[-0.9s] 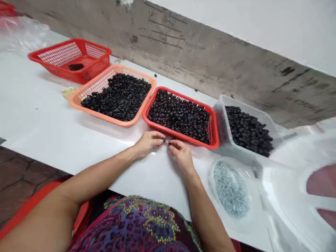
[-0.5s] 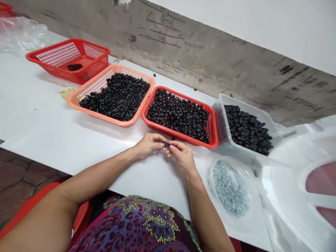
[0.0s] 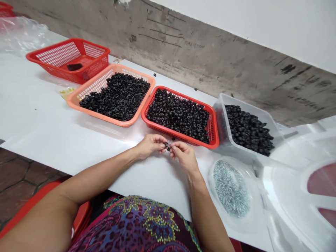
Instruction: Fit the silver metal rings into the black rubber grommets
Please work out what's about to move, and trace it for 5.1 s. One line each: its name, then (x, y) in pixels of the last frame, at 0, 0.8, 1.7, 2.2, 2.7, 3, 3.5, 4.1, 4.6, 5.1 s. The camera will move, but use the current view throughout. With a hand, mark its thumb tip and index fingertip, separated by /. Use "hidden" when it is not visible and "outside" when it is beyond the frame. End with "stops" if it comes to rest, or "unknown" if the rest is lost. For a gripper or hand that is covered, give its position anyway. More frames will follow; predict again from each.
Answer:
black rubber grommet: (166, 145) (165, 143) (167, 146) (167, 148) (168, 151) stops
left hand: (167, 147)/(167, 143) (166, 146)/(166, 142) (166, 149)/(169, 146) (164, 149)/(170, 149) (166, 151)/(170, 153) (164, 151)/(170, 153) (166, 152)/(172, 154) (166, 149)/(169, 150) (164, 151)/(168, 153) (163, 151)/(168, 154)
right hand: (170, 146)/(170, 146) (169, 148)/(170, 145) (170, 149)/(170, 150) (171, 150)/(168, 152) (168, 151)/(169, 152) (167, 151)/(168, 153) (171, 154)/(169, 151) (170, 150)/(171, 149) (170, 152)/(170, 155) (168, 152)/(169, 154)

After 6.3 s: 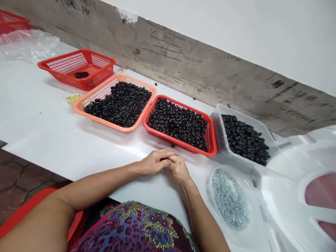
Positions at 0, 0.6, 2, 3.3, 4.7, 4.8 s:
left hand: (170, 162)/(177, 156) (166, 143)/(167, 146) (157, 140)/(159, 139) (160, 152)/(168, 149) (165, 156)/(170, 153) (165, 156)/(170, 153)
right hand: (165, 162)/(159, 162) (176, 158)/(172, 150) (174, 152)/(172, 146) (167, 153)/(162, 150) (168, 155)/(167, 154) (168, 156)/(168, 152)

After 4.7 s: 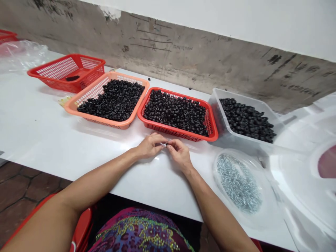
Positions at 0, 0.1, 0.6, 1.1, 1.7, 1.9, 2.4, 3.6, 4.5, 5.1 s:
black rubber grommet: hidden hidden hidden hidden hidden hidden (165, 146) (165, 143) (167, 145) (160, 135)
left hand: (165, 146)/(170, 143) (165, 146)/(170, 143) (164, 144)/(167, 144) (159, 138)/(161, 137) (159, 142)/(163, 143) (162, 145)/(166, 145) (160, 142)/(166, 141) (166, 146)/(166, 139) (170, 150)/(167, 147) (162, 133)/(159, 133)
right hand: (168, 145)/(167, 145) (168, 146)/(167, 143) (167, 144)/(168, 140) (164, 148)/(162, 145) (171, 146)/(164, 143) (175, 146)/(166, 144) (181, 126)/(182, 126) (170, 142)/(172, 140) (168, 144)/(170, 146) (170, 145)/(165, 145)

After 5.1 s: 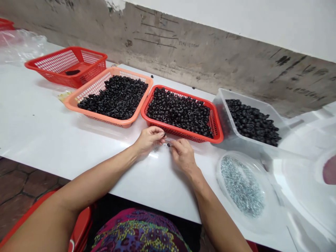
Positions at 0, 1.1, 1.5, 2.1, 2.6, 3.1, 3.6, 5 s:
black rubber grommet: (164, 135) (167, 139) (169, 142) (170, 143) (171, 145) (171, 149) (171, 148) (189, 138)
small black rubber piece: (169, 145) (175, 144) (176, 144) (172, 144) hidden hidden hidden hidden
left hand: (167, 134)/(163, 133) (169, 141)/(168, 136) (172, 145)/(171, 141) (172, 147)/(171, 142) (169, 147)/(172, 146) (170, 151)/(172, 150) (169, 149)/(173, 153) (160, 129)/(163, 131)
right hand: (173, 145)/(169, 145) (176, 143)/(174, 140) (178, 142)/(177, 140) (174, 145)/(172, 143) (175, 147)/(172, 148) (173, 150)/(173, 151) (172, 150)/(174, 148) (189, 139)/(186, 134)

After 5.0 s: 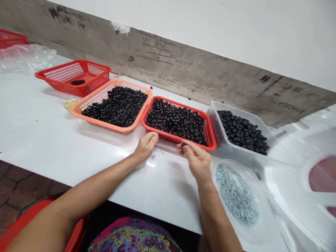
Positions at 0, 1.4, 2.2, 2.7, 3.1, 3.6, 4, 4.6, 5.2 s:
handful of black rubber grommets: hidden hidden (183, 112) (145, 135) (145, 140) (146, 137) (144, 139) (144, 143) (148, 143)
left hand: (158, 136)/(160, 138) (151, 129)/(153, 137) (140, 124)/(145, 132) (144, 125)/(142, 131) (146, 125)/(144, 132) (147, 125)/(144, 132) (145, 124)/(143, 132) (146, 124)/(145, 133) (148, 126)/(149, 134)
right hand: (183, 145)/(181, 141) (164, 120)/(165, 112) (178, 109)/(175, 108) (143, 138)/(141, 132) (141, 142)/(141, 136) (142, 140)/(139, 137) (145, 134)/(142, 141) (146, 133)/(148, 144) (155, 163)/(159, 161)

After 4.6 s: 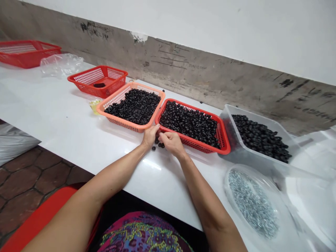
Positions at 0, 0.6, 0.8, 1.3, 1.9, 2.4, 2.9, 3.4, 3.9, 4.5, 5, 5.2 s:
handful of black rubber grommets: (158, 143) (162, 143) (162, 143) (166, 141) stops
handful of small black rubber pieces: hidden hidden hidden hidden hidden hidden hidden hidden hidden hidden (134, 102) (142, 86)
left hand: (160, 124)/(159, 133) (162, 127)/(163, 135) (164, 130)/(163, 136) (169, 146)/(169, 140) (162, 131)/(163, 135) (160, 134)/(161, 133) (160, 135)/(160, 134) (169, 138)/(169, 139) (143, 109)/(138, 103) (142, 119)/(139, 113) (138, 103)/(136, 106) (145, 85)/(144, 93)
right hand: (160, 133)/(162, 143) (167, 163)/(170, 161) (171, 157)/(172, 159) (175, 154)/(173, 158) (176, 155)/(174, 160) (177, 154)/(174, 158) (177, 154)/(174, 157) (179, 153)/(175, 155) (178, 153)/(175, 156) (178, 154)/(175, 158) (177, 154)/(174, 159) (180, 153)/(177, 155)

